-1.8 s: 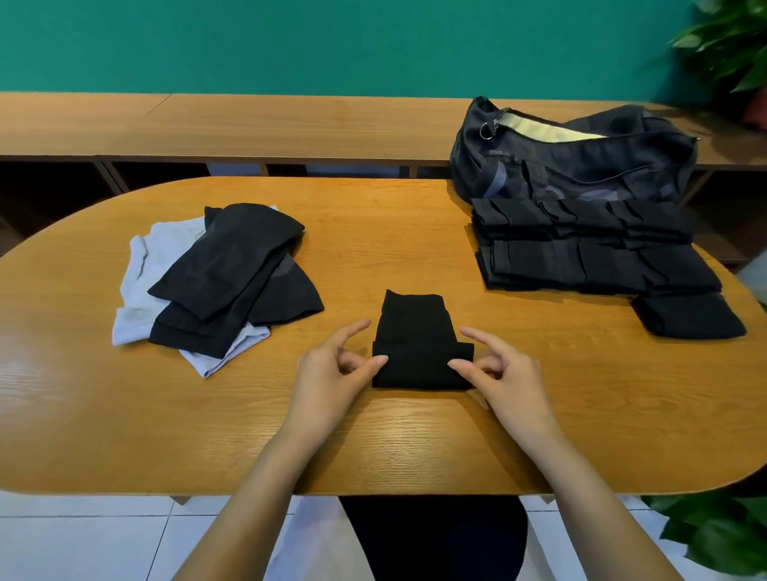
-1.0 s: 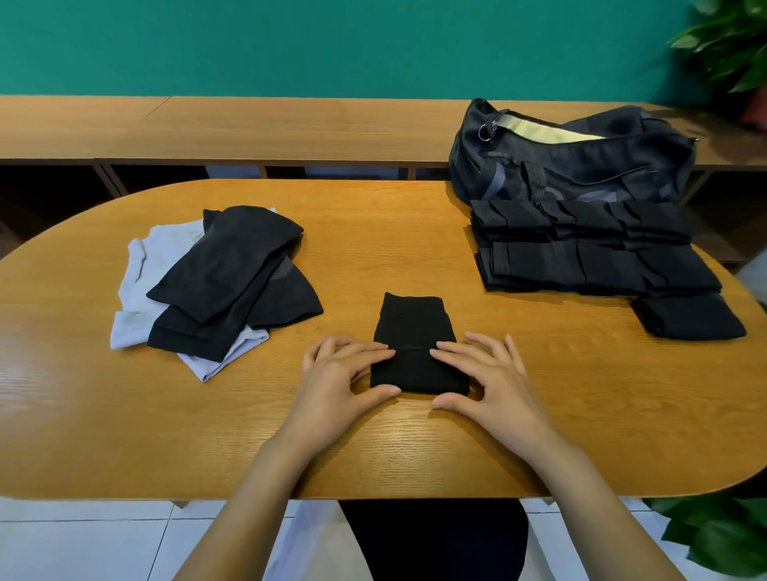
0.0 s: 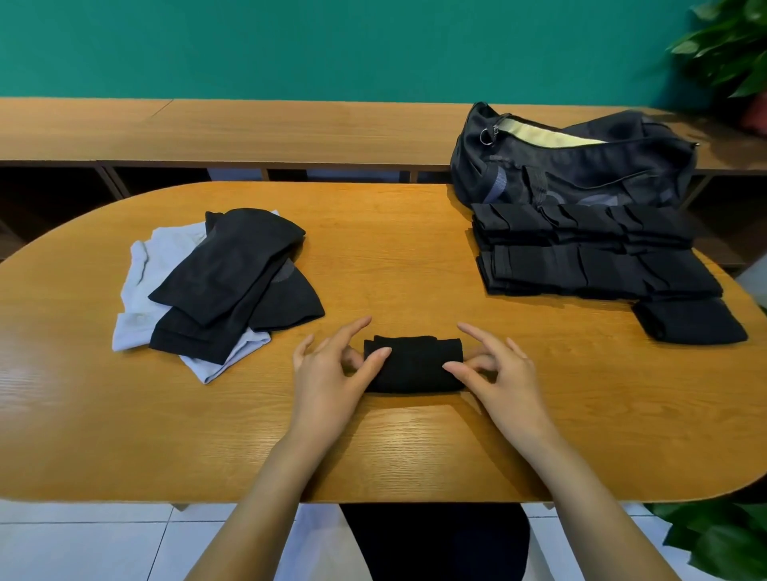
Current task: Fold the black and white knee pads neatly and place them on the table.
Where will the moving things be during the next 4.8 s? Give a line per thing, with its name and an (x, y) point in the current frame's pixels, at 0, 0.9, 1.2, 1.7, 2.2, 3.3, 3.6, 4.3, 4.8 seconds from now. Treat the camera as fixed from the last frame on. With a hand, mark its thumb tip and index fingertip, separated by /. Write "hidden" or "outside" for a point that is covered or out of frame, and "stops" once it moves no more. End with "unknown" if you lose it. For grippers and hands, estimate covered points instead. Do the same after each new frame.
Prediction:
black knee pad: (413, 365) (536, 336) (623, 320) stops
black knee pad: (289, 300) (289, 300) (289, 300) (289, 300) (289, 300) (399, 317) (465, 330) (409, 335) (428, 343)
left hand: (385, 346)/(371, 309) (396, 346)/(399, 352) (415, 347)/(417, 351) (382, 330)/(385, 335) (276, 296)/(269, 273) (364, 298)/(361, 273) (409, 302)/(414, 288) (411, 360)/(411, 335) (407, 394)/(412, 386)
right hand: (449, 360)/(458, 316) (526, 342)/(527, 335) (608, 332)/(618, 323) (494, 322)/(498, 291) (292, 340)/(296, 301) (397, 304)/(399, 274) (453, 321)/(456, 297) (415, 346)/(417, 310) (453, 427)/(447, 372)

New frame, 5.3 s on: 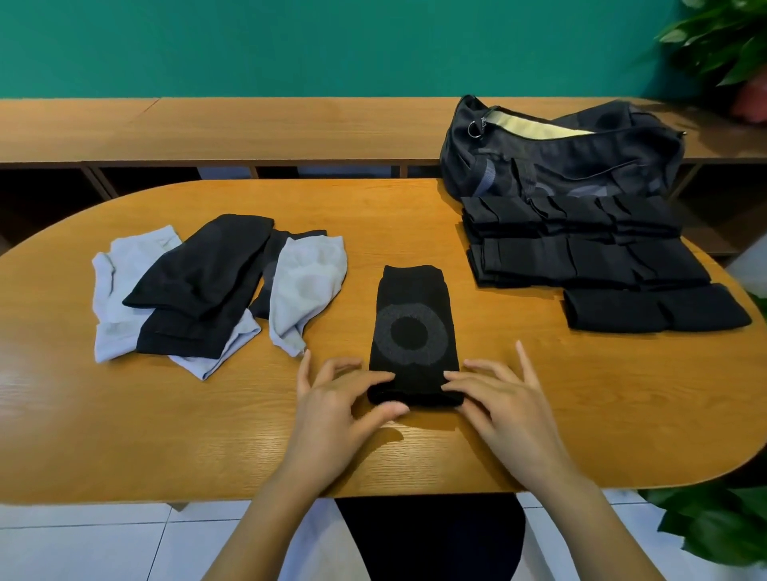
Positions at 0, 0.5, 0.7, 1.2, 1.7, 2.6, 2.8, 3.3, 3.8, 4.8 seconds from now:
black knee pad: (615, 310) (615, 310) (615, 310) (615, 310) (615, 310) (615, 310) (615, 310) (615, 310) (615, 310) (522, 304)
black knee pad: (412, 337) (417, 340) (411, 341) (408, 344) (412, 346) (405, 353) (403, 354) (412, 353) (413, 373) (524, 309)
left hand: (402, 399)/(396, 366) (385, 368)/(380, 364) (381, 368)/(370, 356) (397, 403)/(395, 357) (400, 398)/(387, 350) (393, 379)/(388, 349) (395, 392)/(387, 346) (391, 386)/(386, 347) (389, 363)/(371, 327) (417, 356)/(410, 314)
right hand: (451, 401)/(438, 383) (455, 371)/(458, 350) (448, 367)/(461, 344) (436, 389)/(424, 357) (444, 382)/(442, 351) (432, 381)/(419, 360) (435, 380)/(423, 350) (445, 377)/(440, 344) (440, 360)/(456, 336) (501, 333)/(513, 303)

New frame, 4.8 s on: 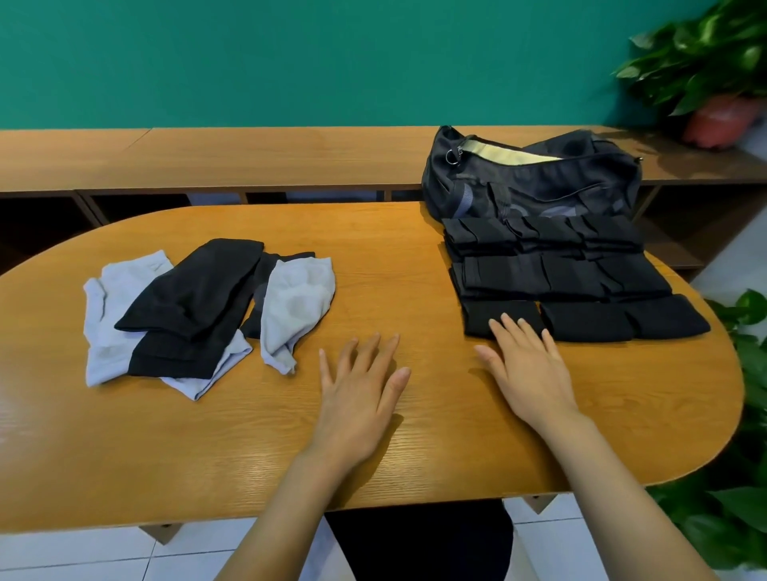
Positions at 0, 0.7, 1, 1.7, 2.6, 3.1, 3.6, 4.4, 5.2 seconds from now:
left hand: (402, 368)/(396, 329) (302, 353)/(317, 327) (278, 321)/(264, 297) (243, 223)/(248, 192) (328, 306)/(326, 298) (393, 411)/(390, 355) (371, 333)/(368, 303) (380, 447)/(378, 395) (350, 404)/(338, 376)
right hand: (481, 345)/(493, 317) (330, 337)/(329, 315) (317, 327)/(308, 315) (328, 259)/(314, 278) (396, 321)/(396, 291) (400, 342)/(397, 306) (391, 362)/(395, 319) (400, 408)/(387, 392) (416, 399)/(422, 375)

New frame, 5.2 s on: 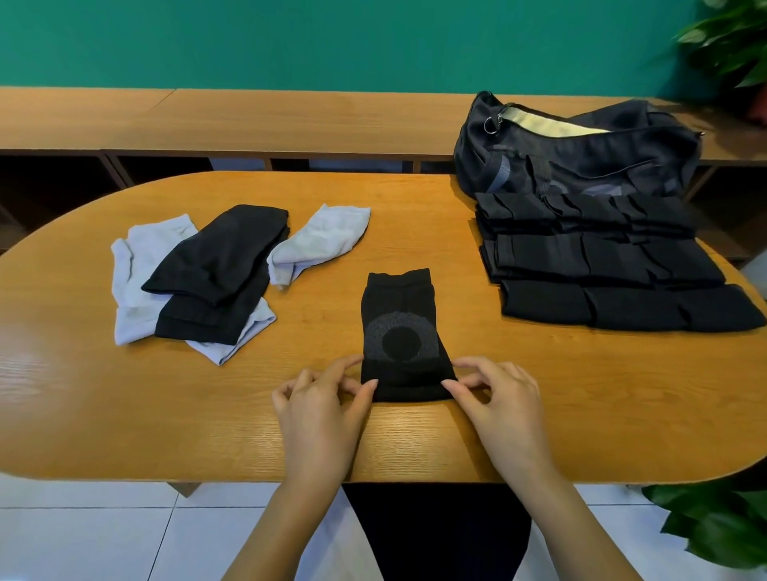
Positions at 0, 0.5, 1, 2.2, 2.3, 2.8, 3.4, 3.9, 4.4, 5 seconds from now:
left hand: (375, 379)/(363, 350) (390, 406)/(388, 360) (393, 399)/(379, 353) (382, 387)/(381, 354) (379, 382)/(379, 353) (371, 375)/(369, 353) (363, 354)/(353, 335) (386, 375)/(389, 339) (446, 337)/(455, 324) (571, 365)/(563, 355)
right hand: (443, 378)/(450, 354) (431, 385)/(420, 359) (443, 378)/(438, 350) (418, 398)/(421, 348) (421, 395)/(426, 344) (444, 367)/(439, 355) (439, 360)/(443, 330) (408, 370)/(404, 332) (533, 388)/(508, 349) (716, 362)/(732, 357)

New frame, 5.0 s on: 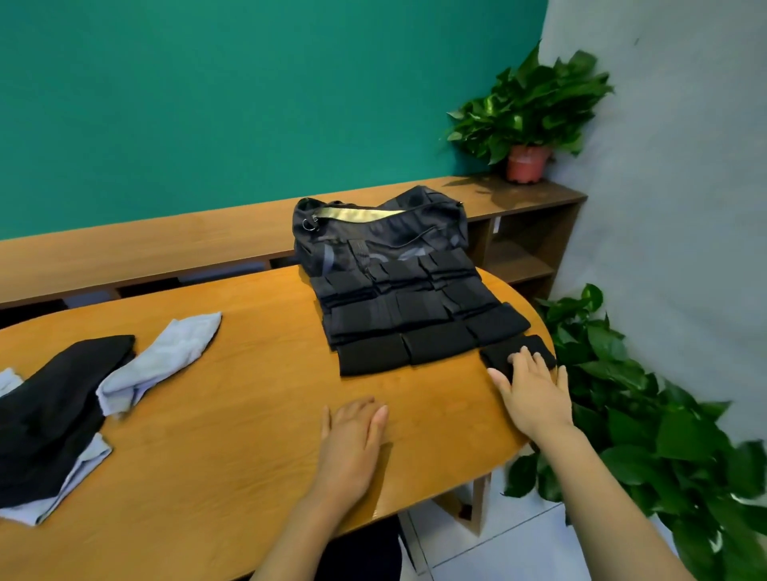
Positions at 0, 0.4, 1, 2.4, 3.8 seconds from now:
left hand: (379, 405)/(386, 397) (360, 396)/(369, 388) (159, 402)/(163, 398) (184, 482)/(201, 482) (203, 475)/(213, 462)
right hand: (491, 366)/(509, 358) (445, 358)/(457, 330) (199, 412)/(214, 383) (258, 471)/(249, 445) (269, 466)/(256, 444)

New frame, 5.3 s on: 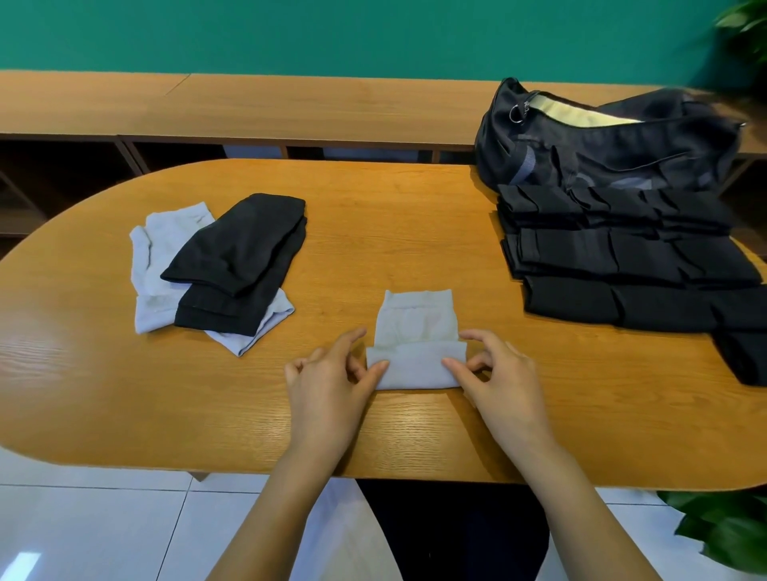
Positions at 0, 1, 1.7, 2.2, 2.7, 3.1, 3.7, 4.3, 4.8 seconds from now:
left hand: (384, 354)/(365, 318) (403, 375)/(395, 343) (386, 343)/(364, 305) (396, 353)/(400, 347) (387, 343)/(400, 319) (467, 359)/(466, 340) (489, 360)/(482, 348) (340, 301)/(341, 292) (255, 288)/(245, 279)
right hand: (442, 357)/(454, 331) (454, 371)/(446, 336) (454, 347)/(467, 312) (442, 352)/(441, 324) (419, 385)/(417, 370) (603, 376)/(587, 357) (655, 350)/(649, 329) (384, 303)/(384, 283) (335, 310)/(334, 293)

